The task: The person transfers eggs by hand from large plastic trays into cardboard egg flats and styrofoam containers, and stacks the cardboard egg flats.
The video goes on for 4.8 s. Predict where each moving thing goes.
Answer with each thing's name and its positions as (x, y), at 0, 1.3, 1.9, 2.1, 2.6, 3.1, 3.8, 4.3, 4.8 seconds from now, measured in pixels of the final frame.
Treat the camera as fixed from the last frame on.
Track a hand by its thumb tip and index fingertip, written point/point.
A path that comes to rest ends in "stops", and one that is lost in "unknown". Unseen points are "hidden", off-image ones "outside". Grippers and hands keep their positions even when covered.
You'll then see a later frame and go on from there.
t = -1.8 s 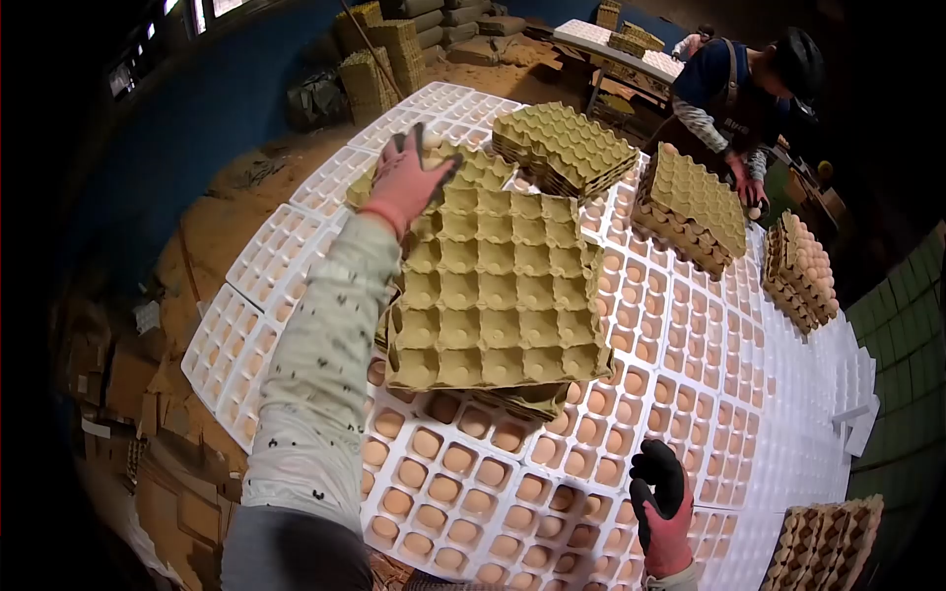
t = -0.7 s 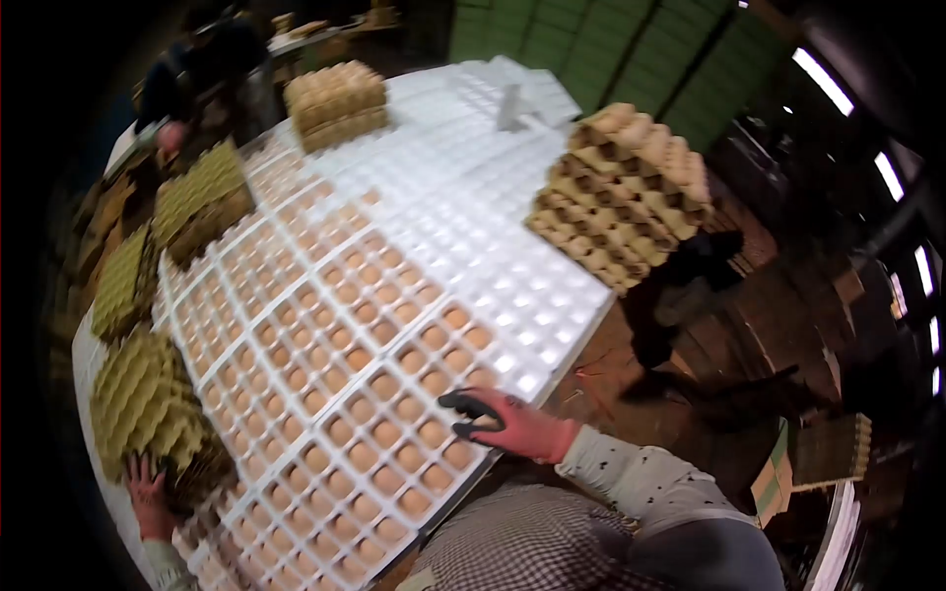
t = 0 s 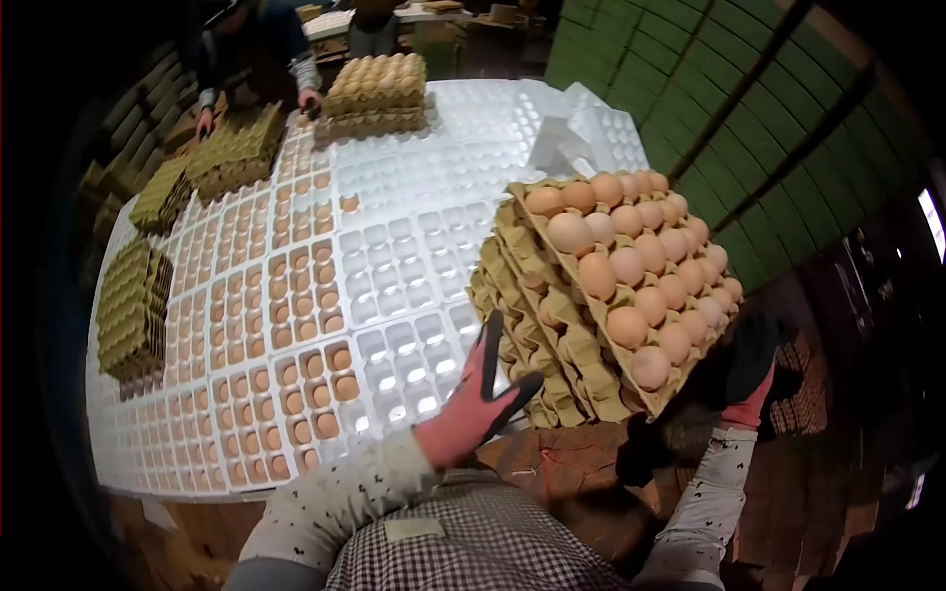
stack of cardboard flats full of eggs: (628, 281) (247, 371) (221, 384) stops
left hand: (527, 391)/(496, 316) (167, 432)/(175, 410) (248, 460)/(239, 435) (513, 449)/(512, 405) (582, 385)/(582, 354) (568, 347)/(568, 321) (350, 461)/(326, 436) (372, 412)/(364, 379) (632, 357)/(640, 319)
right hand: (765, 331)/(761, 307) (267, 323)/(267, 321) (460, 487)/(451, 445) (625, 398)/(622, 371) (619, 371)/(614, 334) (599, 339)/(581, 306) (429, 457)/(406, 423) (533, 448)/(530, 410) (721, 325)/(710, 306)

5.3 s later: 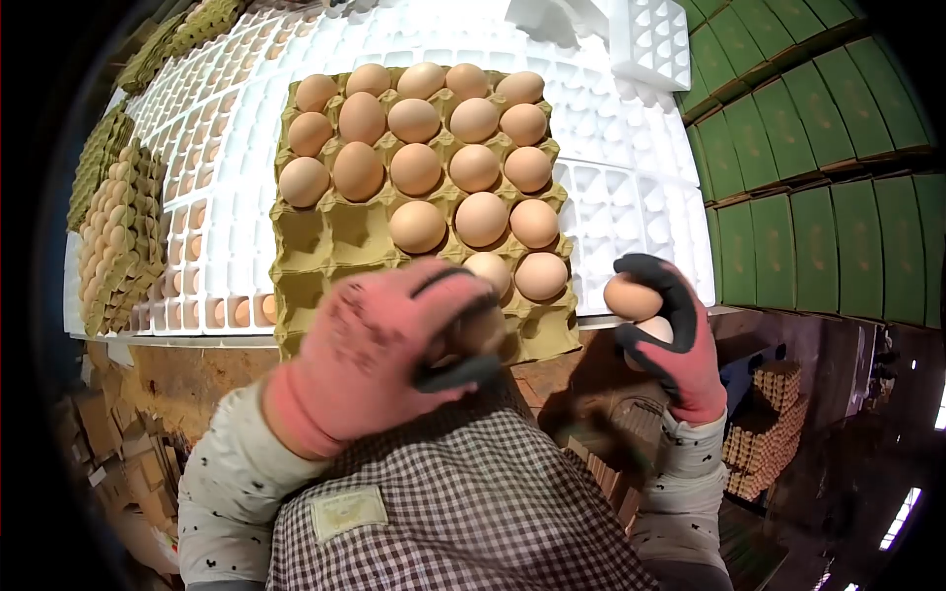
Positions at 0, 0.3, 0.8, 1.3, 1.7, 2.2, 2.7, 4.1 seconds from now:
brown egg: (631, 297) (596, 272) hidden hidden hidden hidden hidden hidden
left hand: (451, 372)/(482, 301) (499, 301)/(502, 258) (199, 292)/(191, 261) (233, 222)/(231, 192) (253, 260)/(252, 222) (244, 199)/(236, 147) (332, 200)/(345, 133) (230, 160)/(228, 134)
right hand: (613, 338)/(632, 265) (563, 325)/(574, 262) (183, 326)/(178, 261) (242, 245)/(248, 213) (159, 155)/(167, 76) (501, 288)/(499, 203) (561, 263)/(556, 186) (244, 188)/(261, 160)

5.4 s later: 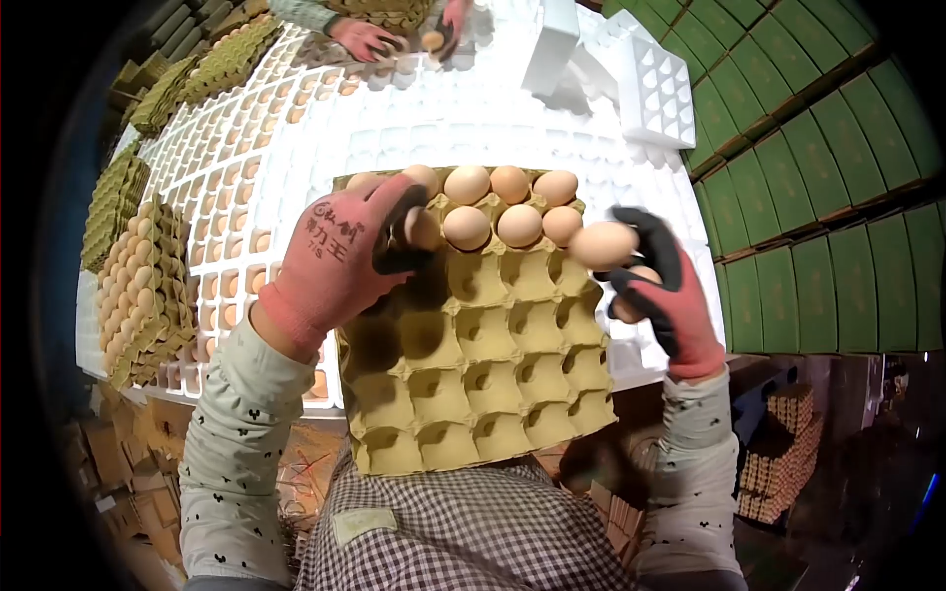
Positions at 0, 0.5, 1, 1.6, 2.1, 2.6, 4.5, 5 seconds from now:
olive cardboard egg flat: (473, 318) (473, 318) (473, 318) (473, 318) (473, 318) (473, 318) (473, 318) (275, 167)
brown egg: (420, 229) (308, 252) hidden hidden hidden hidden hidden hidden
brown egg: (466, 228) (338, 188) hidden hidden hidden hidden hidden hidden
left hand: (409, 239)/(416, 206) (294, 193)/(325, 175) (267, 214)/(267, 193) (285, 182)/(280, 159) (356, 212)/(352, 161) (423, 182)/(444, 121) (268, 247)/(270, 223) (260, 402)/(260, 332)
right hand: (617, 271)/(617, 217) (586, 247)/(600, 191) (252, 199)/(260, 165) (272, 127)/(292, 119) (513, 226)/(512, 206) (571, 198)/(581, 164) (587, 263)/(606, 232) (339, 335)/(376, 298)

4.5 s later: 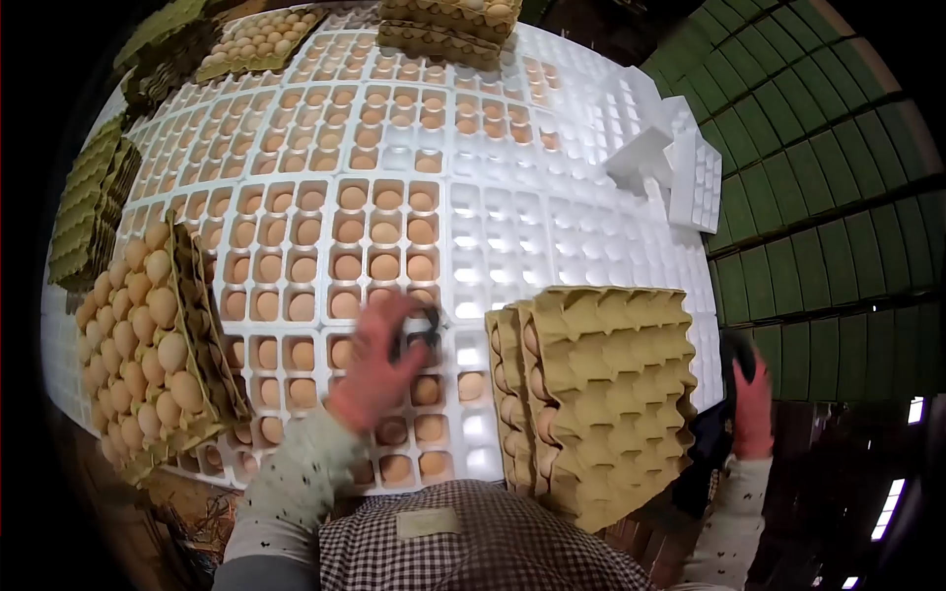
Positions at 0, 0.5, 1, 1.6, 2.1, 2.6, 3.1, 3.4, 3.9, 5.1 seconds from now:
olive cardboard egg flat: (613, 396) (487, 260) hidden hidden hidden hidden hidden hidden hidden hidden
olive cardboard egg flat: hidden (603, 406) (603, 406) (592, 398) (604, 396) (700, 363) stops
cardboard flats full of eggs: hidden hidden (523, 458) (590, 407) (595, 405) (698, 370) hidden hidden hidden (659, 359)
brown egg: hidden hidden hidden (560, 496) (560, 496) (560, 496) (625, 420) hidden hidden hidden
brown egg: hidden hidden hidden (586, 481) (586, 481) (586, 481) (586, 481) (646, 408) hidden hidden
brown egg: hidden hidden hidden (670, 436) (670, 436) (670, 436) (736, 401) hidden hidden hidden
pale egg: hidden hidden hidden (654, 448) (654, 448) (654, 448) (654, 448) (713, 402) (741, 393) hidden
left hand: (431, 345)/(428, 312) (477, 521)/(440, 446) unknown
right hand: (716, 374)/(722, 352) (597, 450)/(596, 409) (676, 420)/(693, 363) (678, 395)/(659, 380) (679, 387)/(655, 372) (747, 367)/(732, 362) (746, 416)/(751, 390) (740, 419)/(746, 393) (729, 419)/(739, 393) (712, 412)/(729, 380)

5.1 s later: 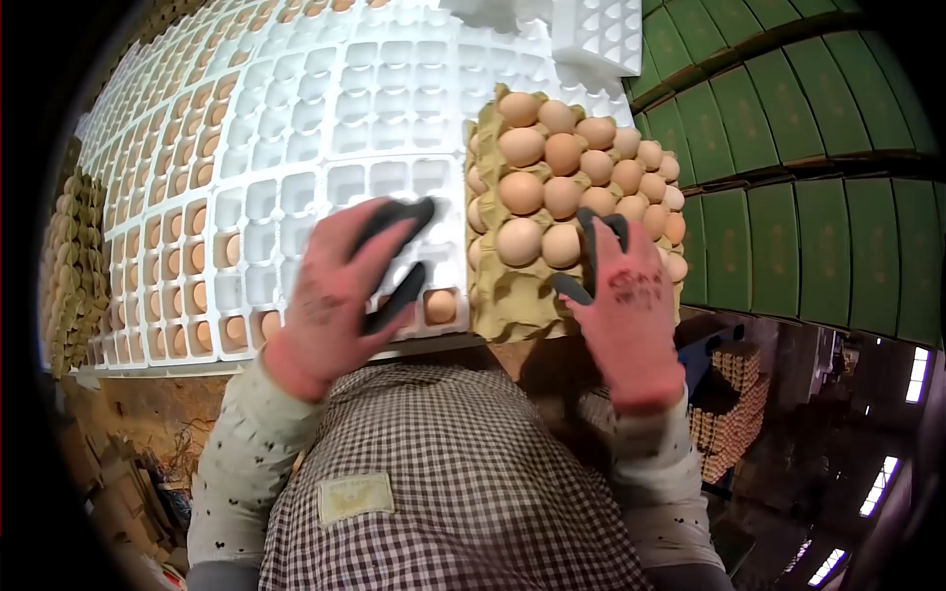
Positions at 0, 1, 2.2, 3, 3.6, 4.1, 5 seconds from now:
brown egg: (562, 197) (562, 197) (562, 197) (571, 204) (585, 236) hidden hidden
left hand: (403, 291)/(408, 215) (648, 273)/(646, 247) (251, 280)/(247, 235) (564, 232)/(600, 173) (629, 196)/(625, 190) (285, 260)/(275, 220) (497, 177)/(526, 115)
right hand: (552, 294)/(575, 225) (668, 285)/(677, 241) (401, 281)/(402, 234) (679, 257)/(697, 211) (674, 250)/(689, 212) (369, 250)/(366, 196) (584, 173)/(598, 125)

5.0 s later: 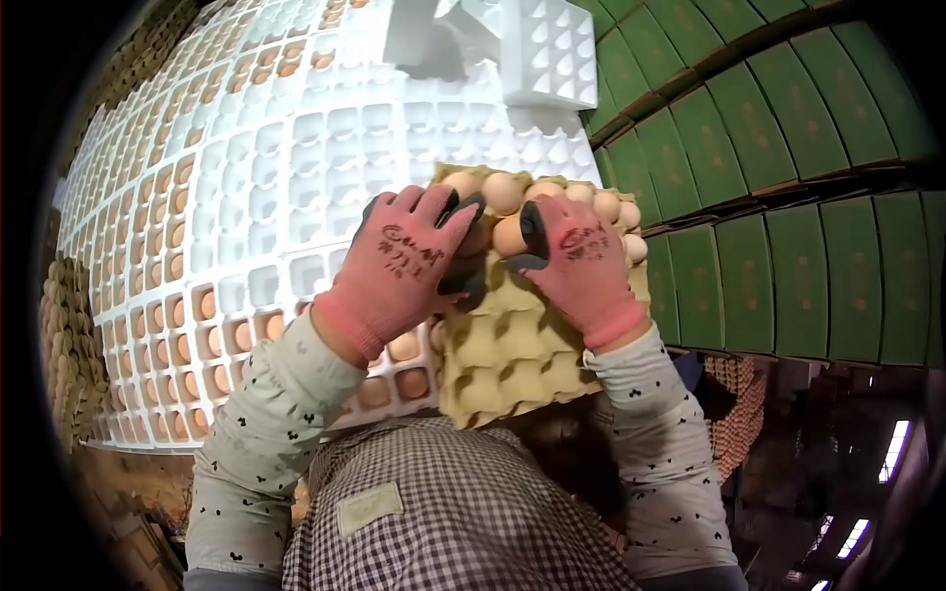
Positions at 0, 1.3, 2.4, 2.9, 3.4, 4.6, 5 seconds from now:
olive cardboard egg flat: (535, 295) (535, 295) (535, 295) (535, 295) (535, 295) (551, 270) (366, 205)
left hand: (439, 277)/(459, 211) (386, 408)/(359, 340) (453, 218)/(468, 160) (510, 219)/(534, 162) (559, 202)/(560, 165) (212, 218)/(199, 179) (184, 307)/(188, 245)
right hand: (529, 257)/(540, 203) (545, 295)/(518, 262) (556, 221)/(565, 168) (642, 229)/(647, 196) (633, 211)/(633, 188) (443, 377)/(506, 309) (361, 437)/(337, 372)

